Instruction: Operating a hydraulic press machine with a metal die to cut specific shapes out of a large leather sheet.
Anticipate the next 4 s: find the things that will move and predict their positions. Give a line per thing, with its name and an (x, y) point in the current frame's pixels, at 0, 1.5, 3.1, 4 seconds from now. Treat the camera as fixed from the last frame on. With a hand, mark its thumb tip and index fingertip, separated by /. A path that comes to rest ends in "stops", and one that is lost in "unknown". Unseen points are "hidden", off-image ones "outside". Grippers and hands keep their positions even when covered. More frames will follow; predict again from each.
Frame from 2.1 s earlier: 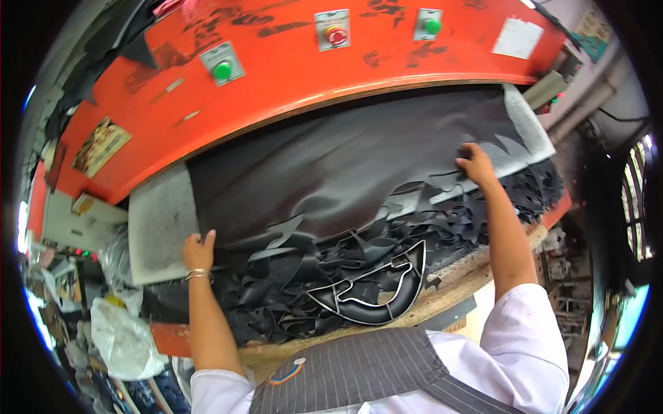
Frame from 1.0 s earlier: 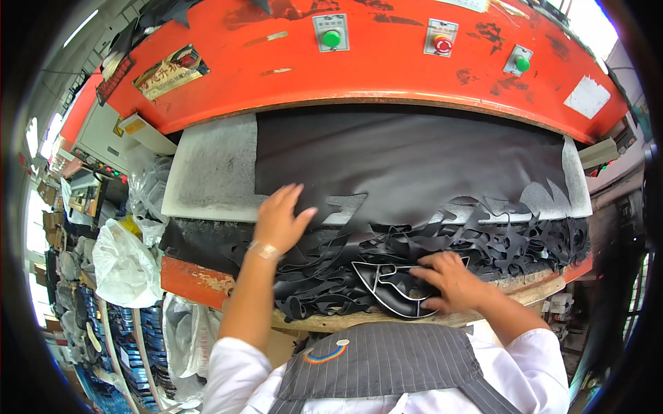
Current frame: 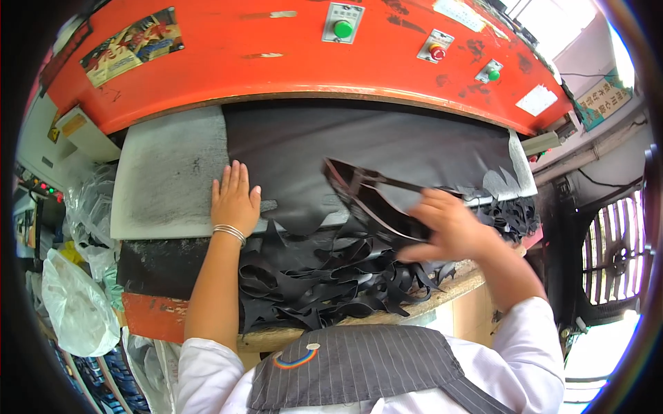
curved metal cutting die: (381, 205) (322, 164) (322, 164) hidden
large black leather sheet: (368, 157) (380, 158) (376, 186) (376, 186)
left hand: (256, 189)/(240, 165) (227, 168)/(215, 173) (245, 175)/(234, 158) (414, 179)/(389, 184)
right hand: (407, 262)/(413, 218) (431, 177)/(443, 170) (461, 154)/(477, 137) (558, 143)/(560, 140)

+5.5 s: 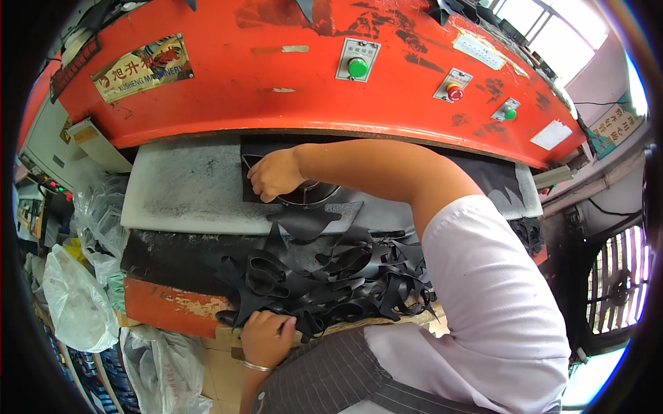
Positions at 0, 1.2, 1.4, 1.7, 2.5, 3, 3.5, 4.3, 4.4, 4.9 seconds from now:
curved metal cutting die: (300, 186) (355, 177) (355, 177) (355, 177) (355, 177) (331, 179) (330, 177) (344, 193) (344, 193) hidden
large black leather sheet: (378, 207) (395, 170) (387, 171) (389, 175) (380, 180) (392, 208) stops
sliding press table with white board and wooden rail: (331, 254) (356, 247) stops
left hand: (290, 321)/(285, 322) (246, 146)/(235, 152) (248, 141)/(233, 144) (256, 140)/(240, 136) (235, 158)/(223, 148) (263, 208)/(260, 203) (259, 207)/(256, 201) (295, 193)/(287, 181) (361, 184)/(355, 177) (374, 264)/(356, 275)
right hand: (271, 196)/(273, 193) (444, 182)/(455, 190) (443, 175)/(448, 181) (449, 176)/(456, 184) (441, 195)/(459, 181) (366, 219)/(376, 180) (372, 222)/(377, 184) (488, 173)/(498, 158) (536, 157)/(539, 150) (528, 204)/(531, 194)

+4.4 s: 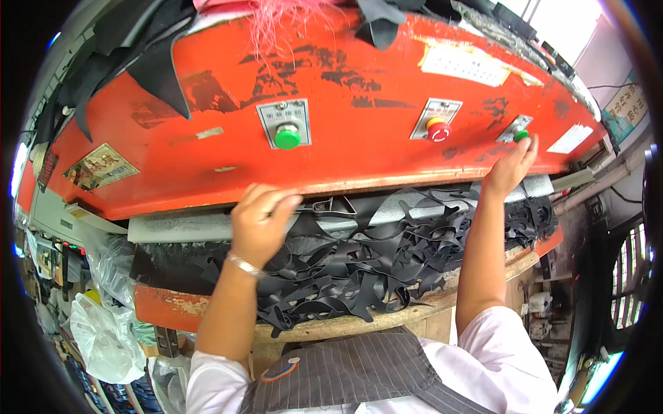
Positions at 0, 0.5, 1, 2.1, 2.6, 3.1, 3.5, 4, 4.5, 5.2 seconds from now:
curved metal cutting die: (323, 206) hidden hidden (356, 273) (443, 260) (451, 258) (451, 258) (451, 258) (457, 259) (350, 196)
large black leather sheet: (373, 205) (373, 205) (373, 205) (363, 174) (362, 180) (372, 180) (374, 182) (382, 198) stops
sliding press table with white board and wooden rail: (357, 259) (357, 259) (346, 237) (350, 263) stops
left hand: (293, 201)/(288, 194) (312, 276)/(298, 285) (290, 313)/(281, 316) (221, 170)/(212, 177) (209, 196)/(198, 202) (334, 253)/(324, 236) (363, 242)/(354, 249) (378, 239)/(365, 221) (332, 202)/(318, 176) (241, 219)/(235, 206)
right hand: (520, 140)/(527, 131) (513, 198)/(519, 184) (351, 324)/(351, 307) (399, 279)/(390, 239) (468, 256)/(463, 233) (498, 175)/(509, 181) (508, 178)/(517, 182) (508, 209)/(519, 199) (416, 280)/(437, 255) (361, 256)/(357, 235)

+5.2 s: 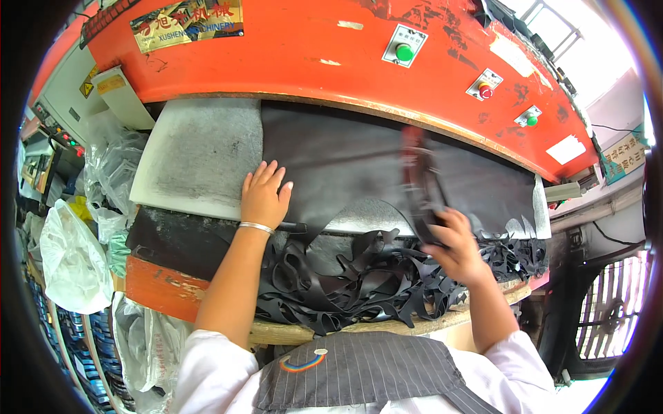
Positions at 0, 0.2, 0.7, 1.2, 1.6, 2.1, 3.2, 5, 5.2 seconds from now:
curved metal cutting die: (426, 191) (339, 173) (324, 172) (327, 175) (333, 174) (333, 174) (333, 174) (487, 307) (476, 303)
curved black cut leather piece: hidden hidden hidden hidden hidden hidden hidden (305, 393) outside
left hand: (293, 186)/(286, 170) (290, 186)/(283, 168) (266, 166)/(254, 138) (262, 164)/(255, 137) (250, 168)/(237, 145) (455, 179)/(442, 182) (299, 316)/(289, 317) outside outside
right hand: (429, 252)/(432, 231) (372, 218)/(365, 209) (361, 202)/(368, 169) (358, 201)/(376, 175) (391, 198)/(419, 166) (578, 187)/(576, 193) (429, 313)/(428, 296) (485, 348)/(495, 337) (480, 335)/(491, 325)

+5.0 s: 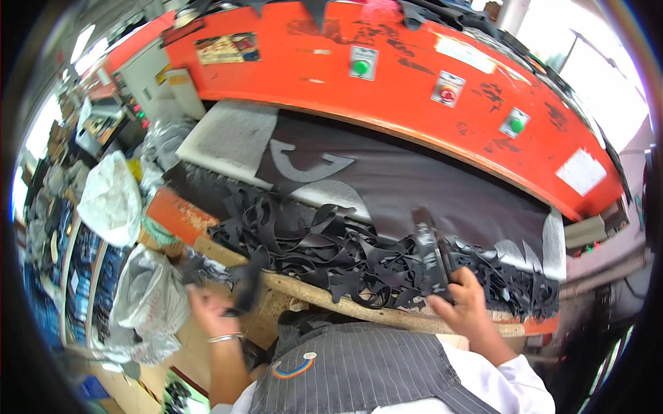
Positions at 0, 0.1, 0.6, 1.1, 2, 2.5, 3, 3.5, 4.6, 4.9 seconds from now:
curved metal cutting die: (434, 259) (433, 272) (441, 246) (447, 222) (349, 136) (346, 135) (346, 137) (344, 142) hidden hidden
curved black cut leather piece: (233, 285) (180, 334) outside hidden hidden hidden hidden hidden hidden hidden
left hand: (191, 287)/(207, 296) (167, 338)/(183, 342) outside (195, 403)/(193, 398) (299, 140)/(299, 135) (298, 139)/(295, 135) (299, 138)/(297, 135) (299, 138)/(298, 136) (324, 178)/(310, 184) (309, 249)/(304, 250)
right hand: (427, 306)/(444, 298) (433, 307)/(450, 299) (453, 264)/(439, 260) (451, 195)/(457, 191) (367, 164)/(385, 143) (369, 162)/(383, 145) (370, 164)/(384, 148) (371, 164)/(384, 148) (440, 207)/(454, 192) (336, 284)/(343, 259)

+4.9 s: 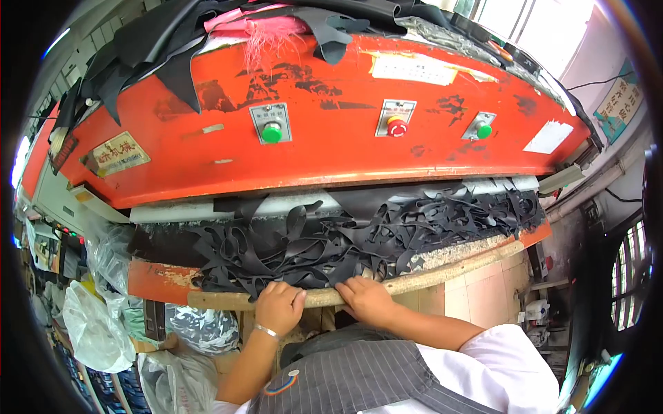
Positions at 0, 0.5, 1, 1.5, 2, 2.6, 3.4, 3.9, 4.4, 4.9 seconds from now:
curved metal cutting die: hidden (290, 158) (295, 157) (330, 139) (376, 167) (378, 172) stops
sliding press table with white board and wooden rail: (342, 246) (348, 236) (348, 236) (348, 236) (348, 236) (348, 236) (348, 236) (348, 236) (361, 230) (362, 229)
left hand: (304, 293)/(299, 295) (280, 248)/(276, 249) (262, 148)/(261, 145) (273, 170)/(263, 148) (337, 187)/(333, 176) (339, 191)/(335, 179) (338, 188)/(330, 176) (275, 115)/(267, 132) (378, 273)/(369, 269) (377, 255)/(367, 257)
right hand: (343, 312)/(339, 288) (348, 272)/(349, 253) (398, 246)/(417, 221) (319, 186)/(329, 167) (373, 150)/(381, 153) (394, 198)/(402, 174) (403, 191)/(413, 171) (495, 97)/(513, 92) (411, 279)/(410, 258) (404, 231)/(394, 223)

